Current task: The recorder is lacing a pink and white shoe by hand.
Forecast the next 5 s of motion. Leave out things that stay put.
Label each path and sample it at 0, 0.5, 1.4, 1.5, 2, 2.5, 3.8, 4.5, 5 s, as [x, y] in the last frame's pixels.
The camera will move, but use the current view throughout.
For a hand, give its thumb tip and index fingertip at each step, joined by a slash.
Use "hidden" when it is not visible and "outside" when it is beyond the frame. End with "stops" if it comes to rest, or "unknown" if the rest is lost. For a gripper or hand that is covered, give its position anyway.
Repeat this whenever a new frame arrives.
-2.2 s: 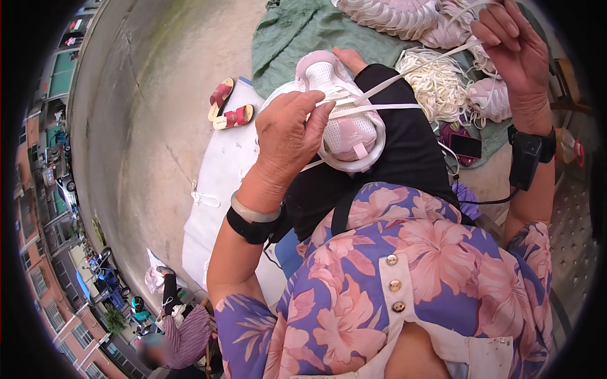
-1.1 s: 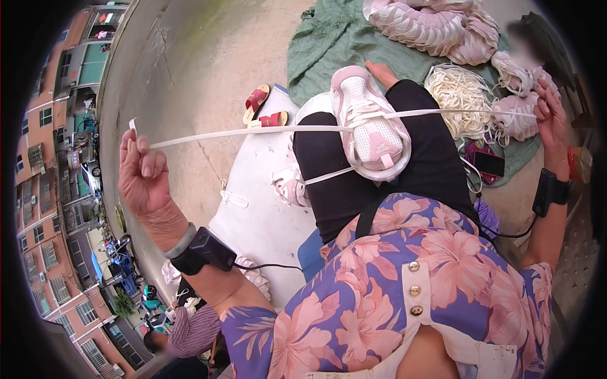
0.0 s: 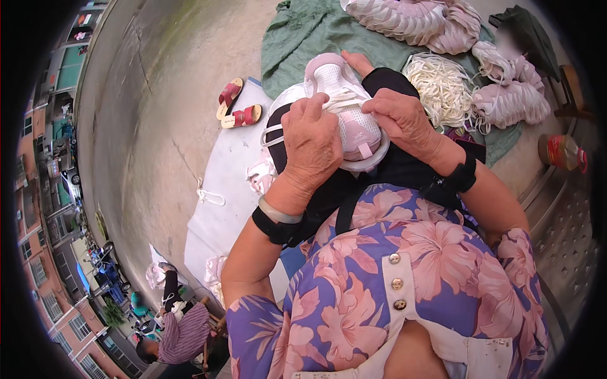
left hand: [332, 128]/[332, 123] [332, 129]/[332, 123] [339, 119]/[338, 112] [336, 120]/[336, 111] [329, 130]/[328, 119] [320, 125]/[317, 114] [333, 101]/[330, 99] [334, 101]/[333, 101] [328, 124]/[327, 118]
right hand: [377, 110]/[367, 106] [364, 119]/[364, 113] [357, 116]/[357, 113] [357, 115]/[357, 113] [420, 104]/[419, 96] [388, 100]/[390, 100] [359, 108]/[358, 107] [357, 112]/[357, 113] [361, 117]/[360, 110]

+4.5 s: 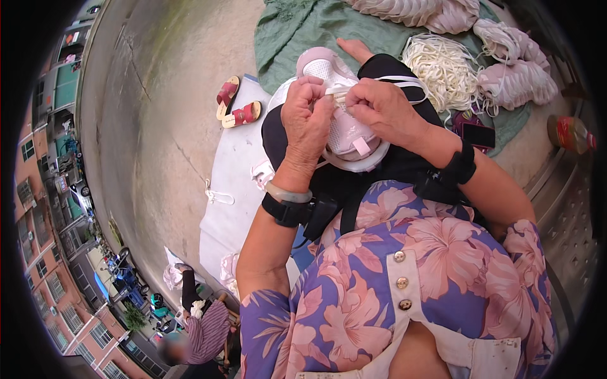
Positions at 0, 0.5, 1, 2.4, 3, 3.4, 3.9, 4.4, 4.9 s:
white flat shoelace: [339, 94] [335, 98] [335, 100] [340, 103] [338, 107] [338, 107] [328, 110] [337, 102] [333, 104]
left hand: [330, 98]/[329, 98] [326, 123]/[325, 117] [336, 125]/[332, 116] [303, 138]/[299, 124] [253, 182]/[253, 178] [259, 178]/[257, 173] [318, 136]/[311, 118] [323, 126]/[316, 121] [328, 129]/[316, 136]
right hand: [356, 108]/[356, 109] [361, 113]/[359, 106] [360, 109]/[359, 107] [376, 84]/[376, 84] [375, 101]/[379, 101] [375, 100]/[377, 100] [355, 104]/[350, 105] [369, 99]/[365, 92] [361, 99]/[354, 94]

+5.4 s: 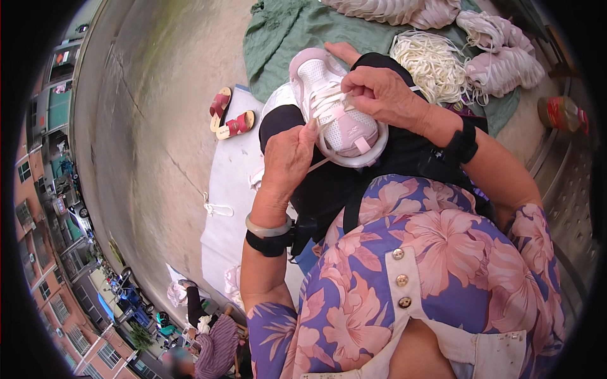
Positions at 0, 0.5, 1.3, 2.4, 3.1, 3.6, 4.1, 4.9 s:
left hand: [313, 122]/[307, 145] [322, 129]/[313, 141] [334, 128]/[323, 136] [327, 126]/[315, 135] [313, 137]/[310, 142] [278, 173]/[275, 174] [319, 129]/[307, 122] [313, 127]/[313, 117]
right hand: [359, 99]/[353, 94] [358, 97]/[352, 94] [370, 142]/[371, 119] [350, 72]/[340, 68] outside [458, 23]/[453, 22] [360, 109]/[346, 91] [358, 108]/[352, 100]

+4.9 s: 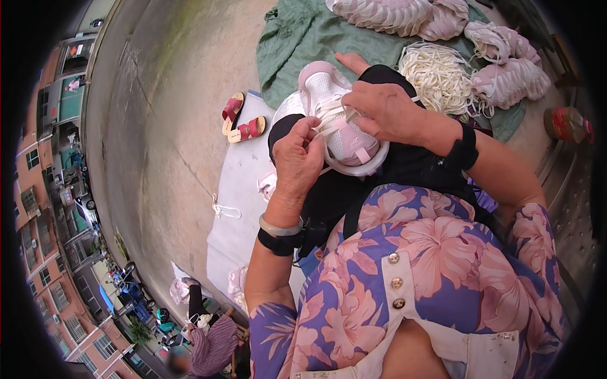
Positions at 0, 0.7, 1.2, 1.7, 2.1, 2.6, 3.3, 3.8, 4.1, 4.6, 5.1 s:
left hand: [318, 136]/[318, 126] [330, 131]/[324, 132] [334, 134]/[329, 131] [311, 160]/[314, 152] [301, 167]/[306, 160] [276, 175]/[277, 172] [273, 176]/[278, 186] [302, 123]/[308, 131] [301, 127]/[308, 136] [305, 132]/[308, 132] [311, 132]/[316, 139]
right hand: [361, 120]/[355, 112] [350, 119]/[352, 114] [358, 117]/[363, 118] [368, 101]/[358, 93] [397, 113]/[390, 110] [424, 101]/[420, 96] [441, 101]/[442, 114] [370, 97]/[367, 103] [369, 101]/[364, 102] [367, 116]/[373, 112] [368, 108]/[373, 107]

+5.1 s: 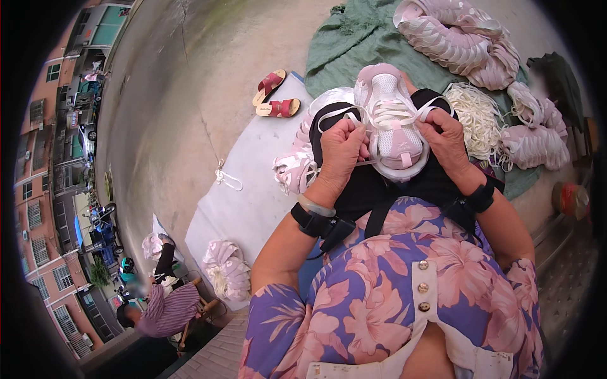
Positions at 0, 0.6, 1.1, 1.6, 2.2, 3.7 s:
white flat shoelace: [392, 116] [399, 120] [391, 122] [385, 113] [391, 111] [405, 121]
left hand: [365, 126]/[366, 134] [380, 127]/[375, 129] [389, 135]/[374, 122] [385, 137]/[377, 132] [388, 135]/[384, 127] [372, 111]/[368, 104]
right hand: [418, 125]/[423, 125] [426, 124]/[432, 129] [412, 133]/[411, 129] [392, 133]/[391, 131] [391, 132]/[392, 129] [457, 148]/[459, 132]

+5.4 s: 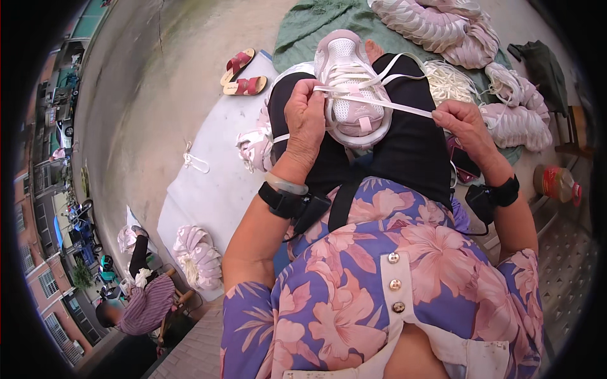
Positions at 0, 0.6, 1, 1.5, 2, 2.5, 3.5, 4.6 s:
pink and white shoe upper: [351, 90] [341, 76] [340, 68] [347, 67] [350, 88] [351, 87] [349, 89] [351, 83]
white flat shoelace: [353, 91] [379, 82] [389, 62] [398, 64] [350, 93] [352, 87] stops
left hand: [320, 90]/[323, 86] [380, 99]/[371, 90] [383, 90]/[373, 81] [395, 89]/[386, 82] [251, 164]/[250, 163] [316, 99]/[317, 99] [299, 78]/[300, 82] [304, 127]/[307, 124]
right hand: [436, 112]/[439, 123] [385, 96]/[386, 74] [390, 87]/[389, 76] [398, 85]/[393, 81] [390, 103]/[384, 87] [377, 76]/[383, 87] [396, 78]/[391, 72] [426, 106]/[426, 108]

